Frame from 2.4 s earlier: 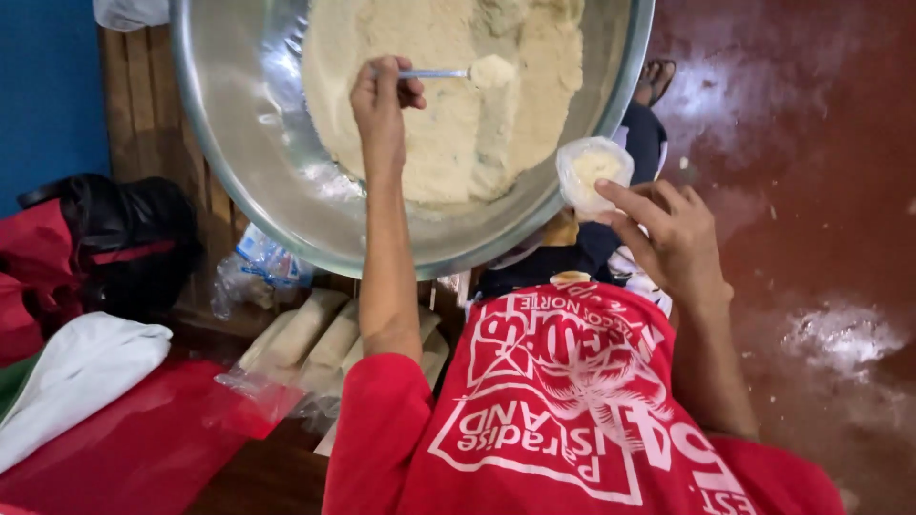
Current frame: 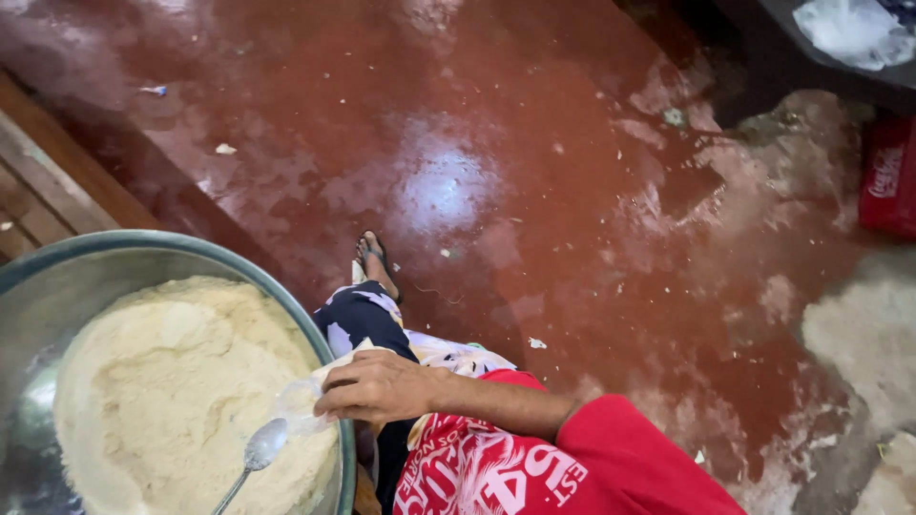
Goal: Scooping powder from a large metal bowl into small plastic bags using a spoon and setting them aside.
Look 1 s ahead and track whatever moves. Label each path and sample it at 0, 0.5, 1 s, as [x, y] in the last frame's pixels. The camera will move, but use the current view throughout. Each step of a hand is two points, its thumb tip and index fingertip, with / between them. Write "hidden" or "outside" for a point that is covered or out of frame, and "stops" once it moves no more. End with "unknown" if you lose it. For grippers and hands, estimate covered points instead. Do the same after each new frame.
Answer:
right hand: [329, 417]/[317, 408] [326, 412]/[303, 394] [361, 429]/[329, 363]

